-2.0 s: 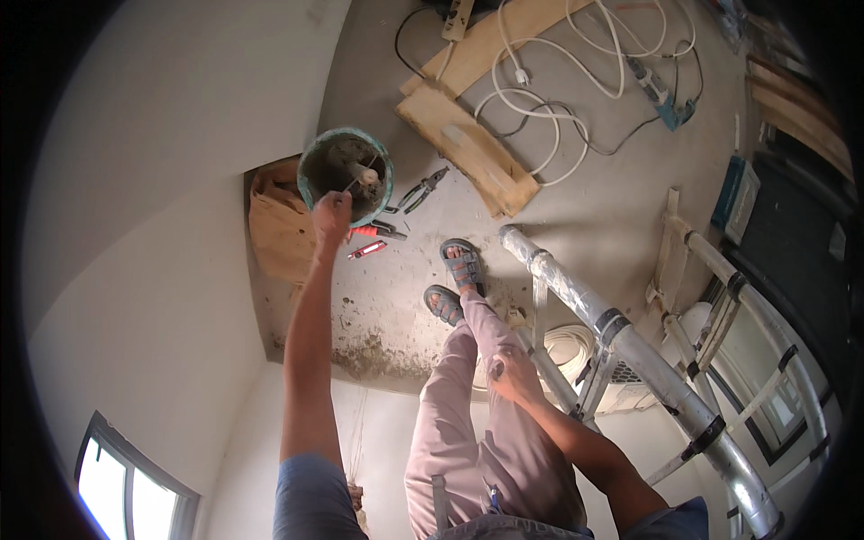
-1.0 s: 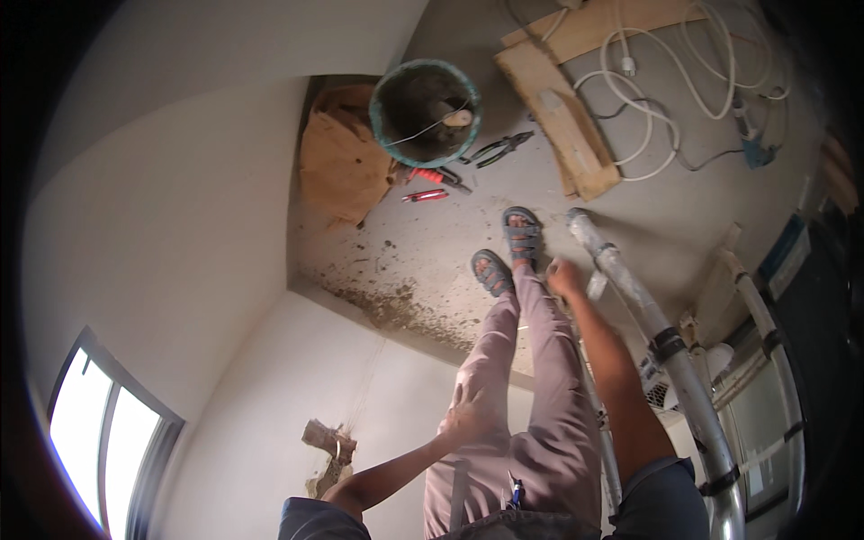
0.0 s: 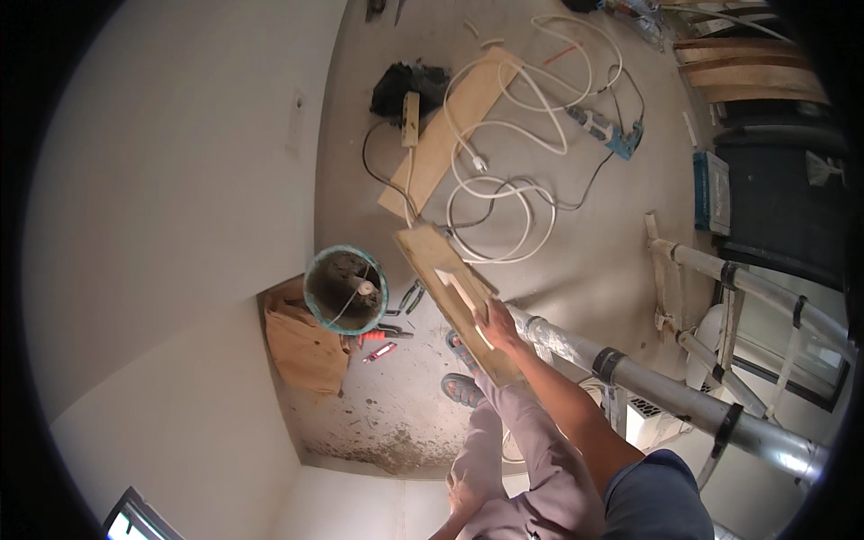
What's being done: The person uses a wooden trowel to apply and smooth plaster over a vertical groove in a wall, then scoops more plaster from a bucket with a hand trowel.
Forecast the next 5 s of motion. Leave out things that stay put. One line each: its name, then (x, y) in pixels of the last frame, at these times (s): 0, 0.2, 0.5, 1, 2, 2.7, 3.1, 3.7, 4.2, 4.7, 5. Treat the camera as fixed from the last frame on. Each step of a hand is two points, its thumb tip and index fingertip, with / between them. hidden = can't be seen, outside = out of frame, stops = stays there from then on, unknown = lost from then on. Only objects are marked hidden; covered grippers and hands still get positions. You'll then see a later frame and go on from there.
large wooden plastering float: (459, 300) (495, 341) (562, 366) (647, 295) hidden hidden outside outside hidden hidden hidden
left hand: (488, 481)/(473, 470) (476, 475)/(465, 464) (430, 492)/(433, 485) (385, 485)/(388, 489) (341, 44)/(339, 64) outside outside unknown
right hand: (474, 311)/(487, 301) (496, 340)/(514, 337) (591, 333)/(571, 336) (686, 284)/(662, 277) unknown

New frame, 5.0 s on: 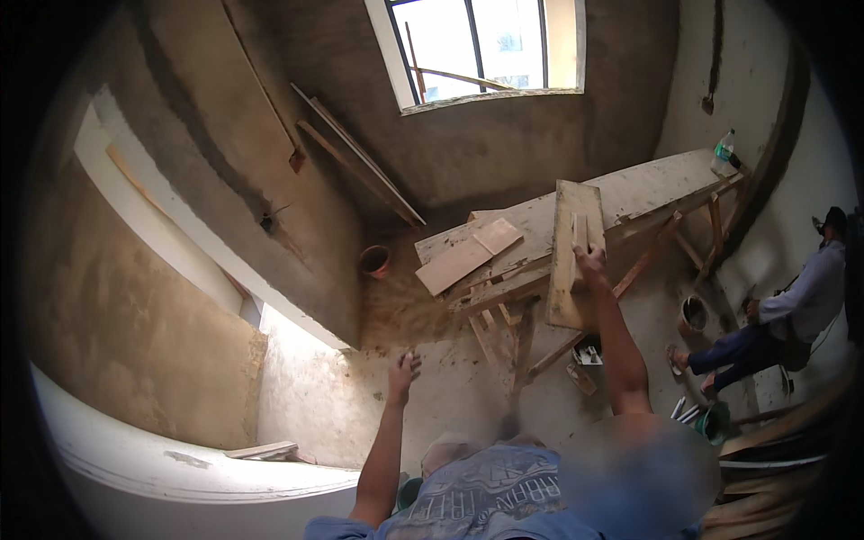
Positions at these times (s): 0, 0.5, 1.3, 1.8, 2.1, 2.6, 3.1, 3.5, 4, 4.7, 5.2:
large wooden plastering float: (578, 254) (561, 242) (568, 247) (568, 247) (568, 247) (568, 247) (568, 247) (568, 247) hidden hidden hidden
small stained wooden float: (468, 255) (461, 254) (506, 272) (492, 287) (500, 324) (534, 439) (583, 484) (566, 510) outside outside outside
left hand: (409, 353)/(414, 353) (420, 279)/(419, 280) (461, 338)/(464, 330) (460, 288)/(472, 282) (478, 287)/(495, 287) (548, 350)/(562, 351) (581, 442)/(582, 440) (565, 490)/(559, 495) outside outside outside
right hand: (572, 245)/(587, 244) (566, 252)/(581, 239) (487, 301)/(511, 286) (497, 327)/(480, 311) (508, 360)/(484, 340) (540, 475)/(512, 448) outside outside outside outside outside

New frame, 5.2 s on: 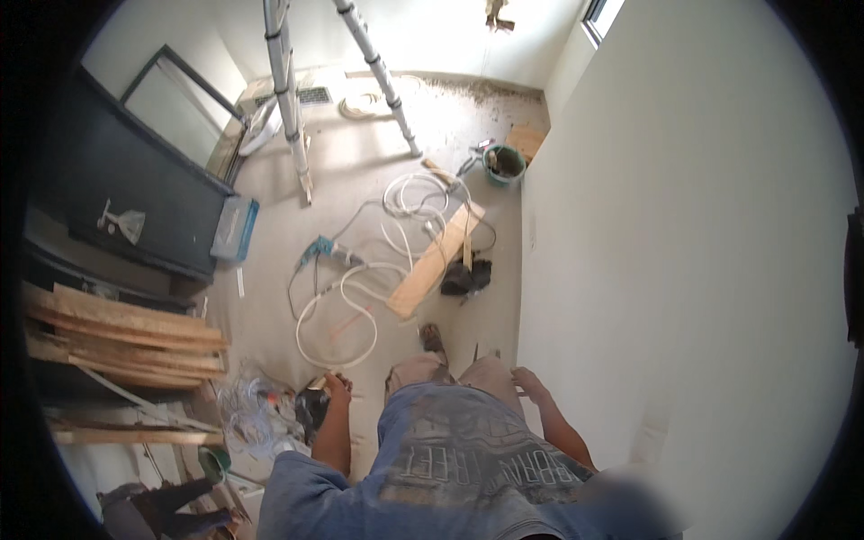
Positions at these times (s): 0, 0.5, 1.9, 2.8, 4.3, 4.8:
small stained wooden float: (325, 382) (381, 252) (461, 222) (395, 320) outside outside
plaster-coated metal hand trowel: hidden hidden (494, 166) (451, 155) outside outside
left hand: (325, 371)/(338, 375) (369, 270)/(381, 273) (463, 221)/(472, 225) (413, 330)/(420, 328) outside outside
right hand: (510, 371)/(509, 373) (508, 246)/(511, 247) (487, 162)/(492, 169) (459, 178)/(457, 166) outside outside

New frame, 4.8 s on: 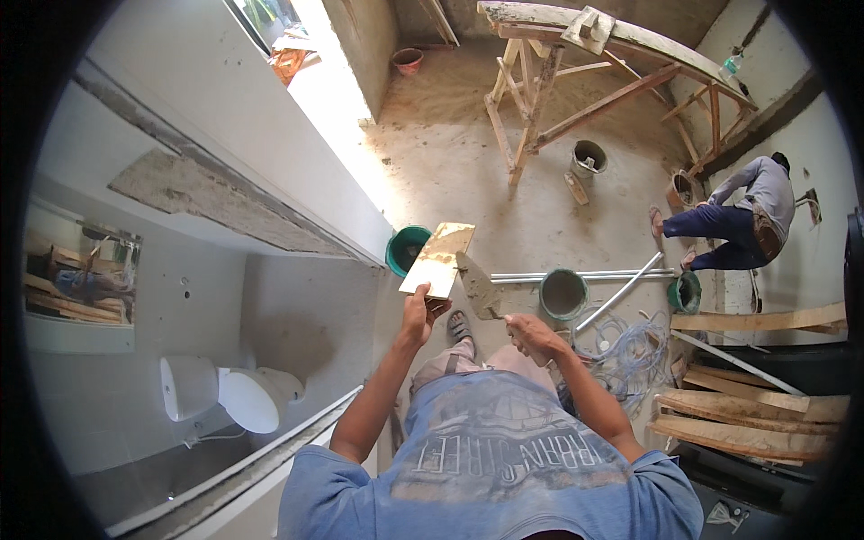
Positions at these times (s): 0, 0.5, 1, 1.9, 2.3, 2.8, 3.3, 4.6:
small stained wooden float: (437, 261) (470, 207) (521, 139) (617, 106) (651, 118) (668, 135) (649, 138) (644, 168)
plaster-coated metal hand trowel: (486, 297) (543, 212) (571, 155) (646, 139) (671, 145) (687, 147) (702, 154) (690, 184)
left hand: (426, 285)/(438, 287) (443, 230)/(444, 226) (501, 144)/(494, 157) (600, 99)/(594, 108) (636, 111)/(631, 119) (658, 128)/(655, 136) (648, 137)/(646, 144) (646, 163)/(639, 165)
right hand: (510, 317)/(513, 332) (557, 231)/(560, 250) (578, 171)/(579, 186) (644, 154)/(643, 171) (667, 159)/(662, 172) (688, 160)/(680, 171) (697, 161)/(694, 165) (683, 189)/(691, 194)

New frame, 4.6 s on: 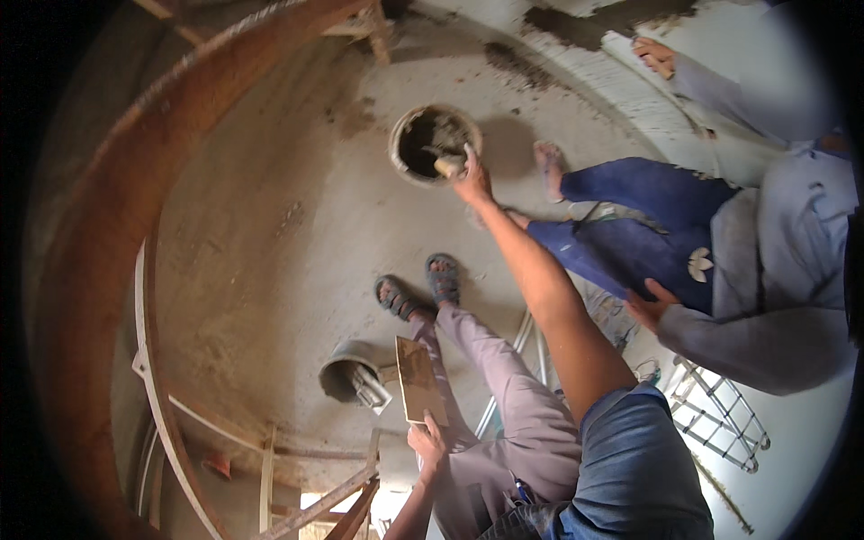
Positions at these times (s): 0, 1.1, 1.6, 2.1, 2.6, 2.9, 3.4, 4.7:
small stained wooden float: (421, 382) (405, 382) (370, 422) (360, 431) (370, 449) (384, 452) (546, 450) (615, 447)
dark metal hand trowel with wooden handle: hidden (611, 83) (523, 187) (530, 327) (534, 491) (563, 483) outside (528, 523)
left hand: (429, 414)/(429, 423) (403, 407)/(411, 398) (365, 437)/(369, 422) (359, 444)/(367, 432) (350, 454)/(359, 451) (376, 450)/(374, 451) (547, 455)/(535, 449) (614, 451)/(609, 445)
right hand: (447, 171)/(464, 143) (512, 345)/(514, 314) (655, 180)/(638, 170) (659, 323)/(647, 306) (607, 507)/(628, 489) (549, 517)/(552, 506) outside (533, 522)/(530, 521)

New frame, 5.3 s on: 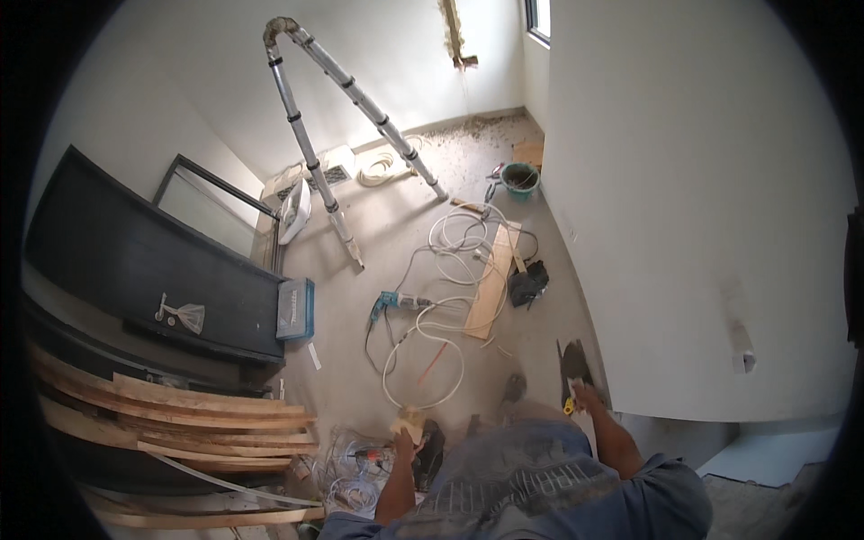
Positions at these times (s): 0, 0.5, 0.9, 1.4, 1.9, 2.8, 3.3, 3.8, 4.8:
small stained wooden float: (408, 427) (415, 357) (423, 224) (435, 210) (459, 215) (483, 227) (481, 236) (476, 240) (484, 238)
dark metal hand trowel with wooden handle: (574, 369) (552, 279) (567, 228) (532, 117) (534, 158) (509, 158) (519, 183) stops
left hand: (403, 427)/(409, 428) (404, 352)/(413, 361) (418, 230)/(425, 241) (429, 209)/(433, 220) (456, 212)/(461, 222) (479, 223)/(485, 227) (478, 230)/(482, 239) (476, 234)/(478, 245) (485, 231)/(487, 244)
right hand: (573, 385)/(574, 390) (557, 289)/(557, 301) (569, 231)/(568, 248) (528, 130)/(533, 137) (532, 166)/(536, 169) (508, 167)/(512, 170) (522, 188)/(525, 186) stops

